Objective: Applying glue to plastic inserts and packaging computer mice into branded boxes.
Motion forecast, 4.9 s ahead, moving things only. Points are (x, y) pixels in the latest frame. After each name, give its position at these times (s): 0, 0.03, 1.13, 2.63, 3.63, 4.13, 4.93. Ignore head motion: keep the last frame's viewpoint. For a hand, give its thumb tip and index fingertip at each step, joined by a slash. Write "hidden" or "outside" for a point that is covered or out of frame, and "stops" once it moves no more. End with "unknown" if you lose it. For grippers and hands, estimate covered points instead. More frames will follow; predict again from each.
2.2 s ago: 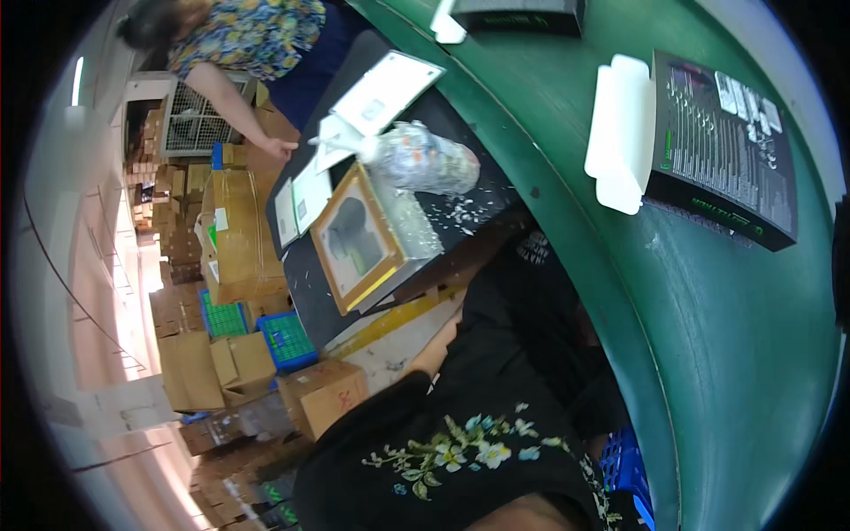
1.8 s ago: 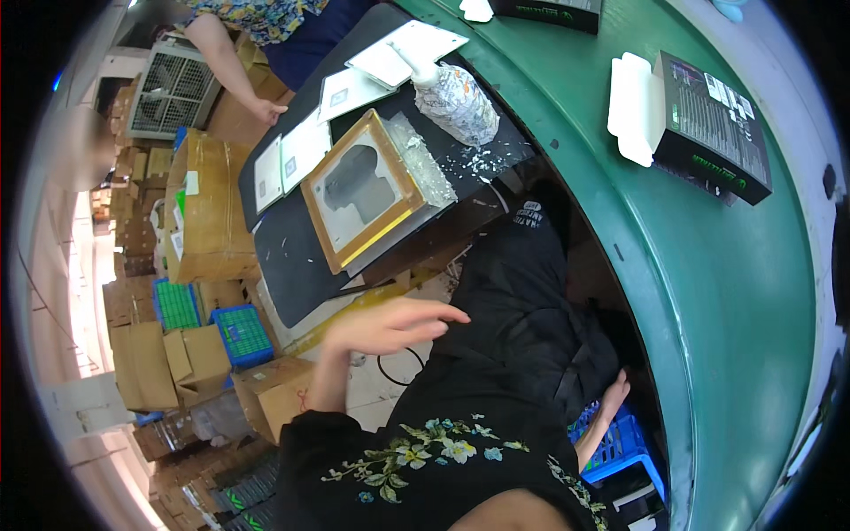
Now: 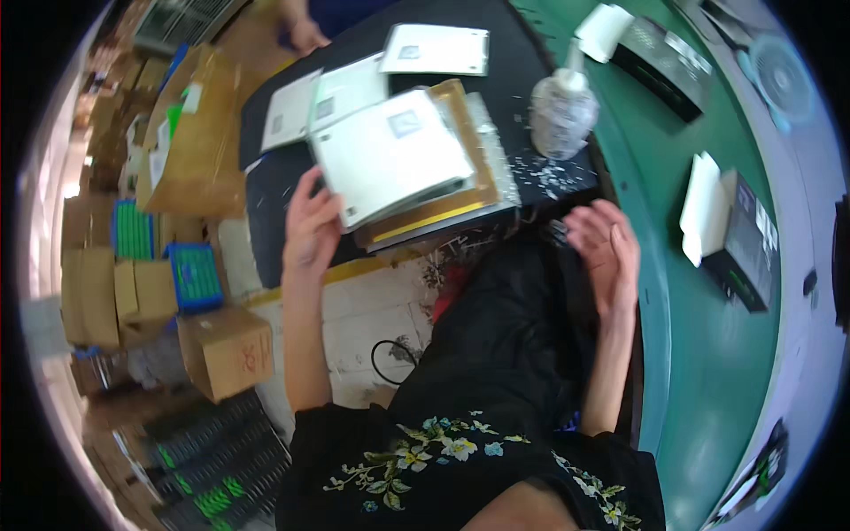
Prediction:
tape-wrapped glue bottle: (563, 114) (563, 114) (483, 135) (494, 136) (541, 139) (519, 102) (516, 110)
white plastic insert: (390, 157) (401, 159) (429, 165) (434, 175) (409, 171) (375, 229) (672, 270)
black and green mouse box: (744, 239) (744, 239) (744, 239) (744, 239) (744, 239) (744, 239) (734, 310)
left hand: (337, 195)/(326, 162) (347, 198)/(337, 165) (353, 158)/(366, 166) (356, 159)/(368, 167) (347, 170)/(351, 154) (348, 248)/(345, 207) (662, 248)/(665, 233)
right hand: (616, 227)/(599, 206) (616, 211)/(604, 188) (518, 163)/(479, 105) (539, 145)/(501, 108) (567, 178)/(546, 122) (500, 134)/(533, 92) (765, 333)/(756, 327)

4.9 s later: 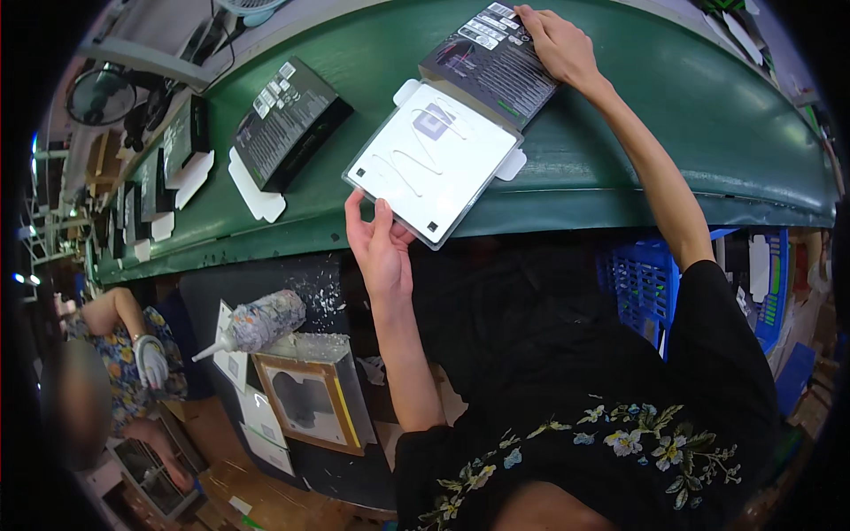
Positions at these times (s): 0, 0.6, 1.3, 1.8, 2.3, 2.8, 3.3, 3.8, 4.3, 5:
tape-wrapped glue bottle: (266, 319) (266, 319) (266, 319) (266, 319) (266, 319) (266, 319) (250, 268) (256, 188) (285, 375) (275, 355)
white plastic insert: (432, 159) (460, 125) hidden hidden hidden hidden hidden hidden hidden hidden
white plastic insert: (231, 348) (231, 348) (231, 348) (231, 348) (231, 348) (231, 348) (231, 337) (235, 398) (298, 391) (301, 391)
black and green mouse box: (494, 64) (502, 60) (510, 108) (494, 90) (537, 104) (595, 110) stops
left hand: (380, 199)/(372, 184) (436, 131)/(423, 120) (545, 155)/(546, 109) (550, 123)/(531, 70) (556, 164)/(553, 139) (309, 406)/(309, 395) (226, 324)/(231, 310) (221, 442)/(213, 441) (288, 427)/(292, 419) (291, 431)/(292, 421)
right hand: (526, 13)/(525, 23) (531, 13)/(526, 21) outside (501, 42)/(489, 4) (487, 66)/(486, 52) (319, 301)/(271, 238) (274, 317)/(242, 267) (278, 228)/(246, 164) (298, 360)/(258, 364) (271, 333)/(248, 339)

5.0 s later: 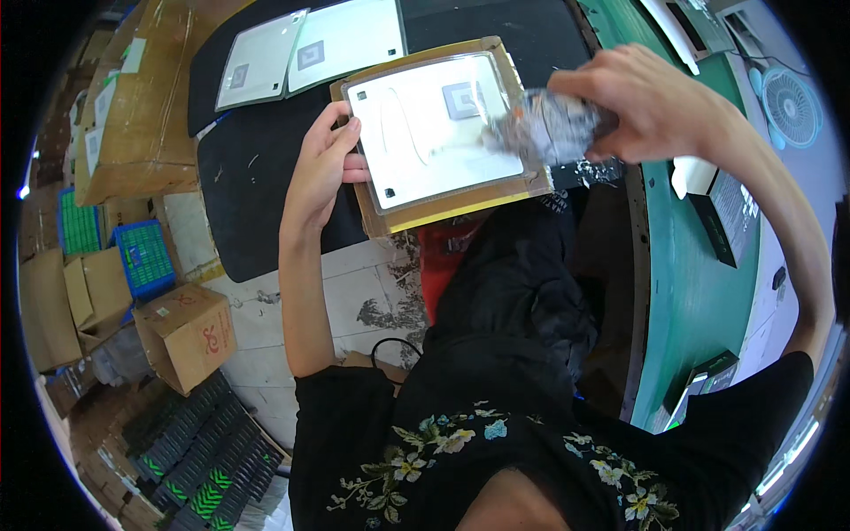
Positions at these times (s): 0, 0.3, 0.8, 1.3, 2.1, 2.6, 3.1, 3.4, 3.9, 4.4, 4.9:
tape-wrapped glue bottle: (555, 126) (583, 127) (607, 142) (618, 87) (612, 94) (612, 94) (612, 94) (612, 94) (612, 94) (612, 94) (681, 123)
white plastic insert: (436, 130) (428, 130) (412, 128) (486, 211) (682, 245) hidden hidden hidden hidden hidden hidden
white plastic insert: outside outside outside outside outside outside outside outside outside (449, 17) (394, 1)
black and green mouse box: (728, 212) (728, 212) (728, 212) (728, 212) (712, 290) (714, 306) (698, 300) (699, 314) (713, 362) stops
left hand: (355, 120)/(368, 116) (355, 120)/(352, 99) (339, 129)/(340, 100) (419, 206)/(410, 154) (669, 205)/(670, 182) (707, 283)/(709, 269) (685, 329)/(709, 319) (682, 346)/(705, 333) (634, 362)/(638, 352) (505, 1)/(520, 8) outside
right hand: (597, 134)/(569, 83) (629, 142)/(600, 85) (636, 169)/(620, 111) (584, 112)/(621, 67) (739, 294)/(747, 280) (749, 321)/(748, 301) (753, 343)/(736, 315) (739, 311)/(752, 300) (724, 321)/(736, 303) (643, 138)/(559, 94) (716, 145)/(690, 107)

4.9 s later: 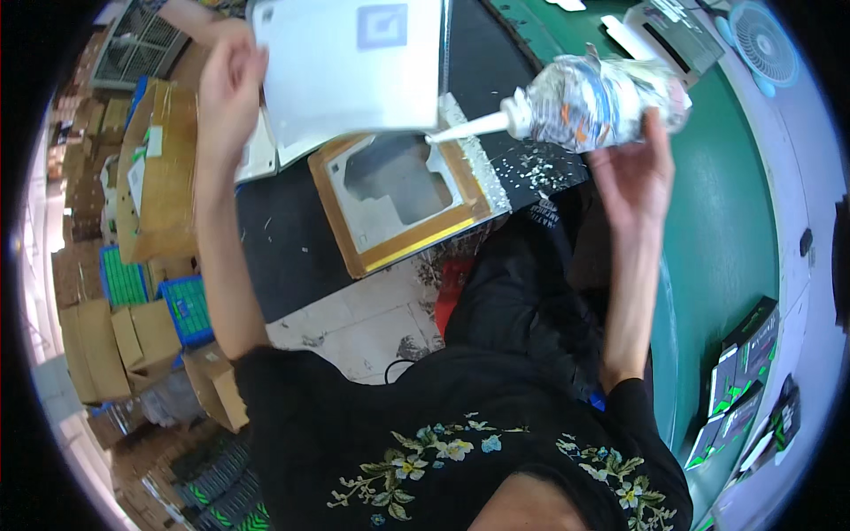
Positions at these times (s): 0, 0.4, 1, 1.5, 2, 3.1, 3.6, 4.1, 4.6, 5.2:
tape-wrapped glue bottle: (598, 102) (517, 92) (386, 119) (433, 95) (463, 66) (479, 85) stops
white plastic insert: (351, 69) (392, 177) (398, 175) (399, 175) (402, 169) (551, 175) (654, 203) (689, 207) hidden hidden
black and green mouse box: (677, 37) (677, 37) (677, 37) (677, 37) (677, 37) (677, 37) (748, 214) (748, 223) (758, 238) (742, 262)
left hand: (274, 52)/(276, 47) (325, 188)/(328, 189) (335, 177)/(345, 175) (335, 178)/(344, 176) (336, 173)/(344, 167) (465, 176)/(455, 134) (623, 170)/(621, 149) (681, 190)/(676, 170) (721, 272)/(732, 249) (712, 299)/(732, 280)
right hand: (651, 110)/(622, 81) (576, 66)/(546, 59) (410, 128)/(416, 76) (441, 82)/(443, 56) (490, 43)/(487, 24) (735, 78)/(736, 73) (765, 212)/(770, 206) (777, 225)/(764, 216) (808, 246)/(776, 212) (805, 340)/(803, 250)

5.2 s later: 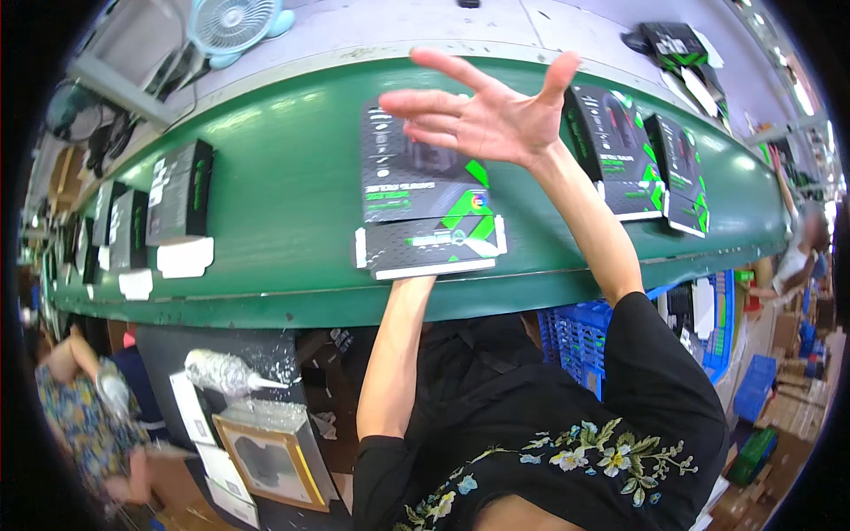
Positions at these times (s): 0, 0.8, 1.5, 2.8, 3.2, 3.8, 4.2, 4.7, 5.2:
tape-wrapped glue bottle: (220, 372) (220, 372) (228, 355) (190, 448) (208, 376) (219, 375) stops
white plastic insert: (190, 405) (190, 405) (255, 474) (278, 441) (270, 453) (307, 353) (318, 262) (322, 217) hidden
black and green mouse box: (425, 179) (623, 164) stops
black and green mouse box: (179, 192) (179, 192) (179, 192) (179, 192) (179, 192) (247, 144) (347, 147) (374, 164) (396, 189)
left hand: (484, 204)/(476, 158) (170, 397)/(161, 379) (230, 519)/(235, 514) (266, 485)/(259, 473) (272, 502)/(255, 494) (278, 421)/(245, 397) (283, 305)/(259, 284) (302, 220)/(288, 203) (331, 234)/(326, 201)
right hand: (592, 59)/(429, 53) (315, 285)/(339, 292) (224, 373)/(219, 331) (189, 444)/(158, 416) (195, 384)/(205, 365) (225, 155)/(220, 128) (357, 124)/(365, 86) (354, 110)/(372, 79) (405, 6)/(377, 54)

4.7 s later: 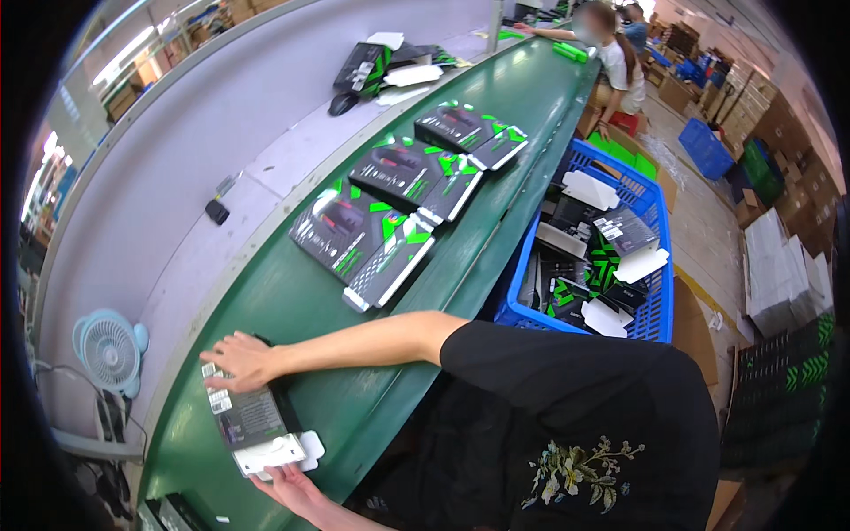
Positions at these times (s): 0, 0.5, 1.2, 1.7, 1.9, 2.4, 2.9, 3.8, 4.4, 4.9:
white plastic insert: outside outside outside outside outside outside outside outside outside (315, 516)
black and green mouse box: (248, 405) (261, 415) (282, 428) (334, 252) (308, 302) stops
black and green mouse box: (179, 514) (179, 514) (179, 514) (179, 514) (179, 514) (179, 514) (179, 514) (179, 514) (179, 514) (231, 430)
left hand: (261, 466)/(247, 462) (271, 462)/(252, 446) (340, 440)/(313, 409) outside outside unknown
right hand: (211, 385)/(206, 353) (166, 311)/(191, 340) (269, 434)/(244, 418) (279, 254)/(257, 247) (270, 510)/(247, 498) outside unknown

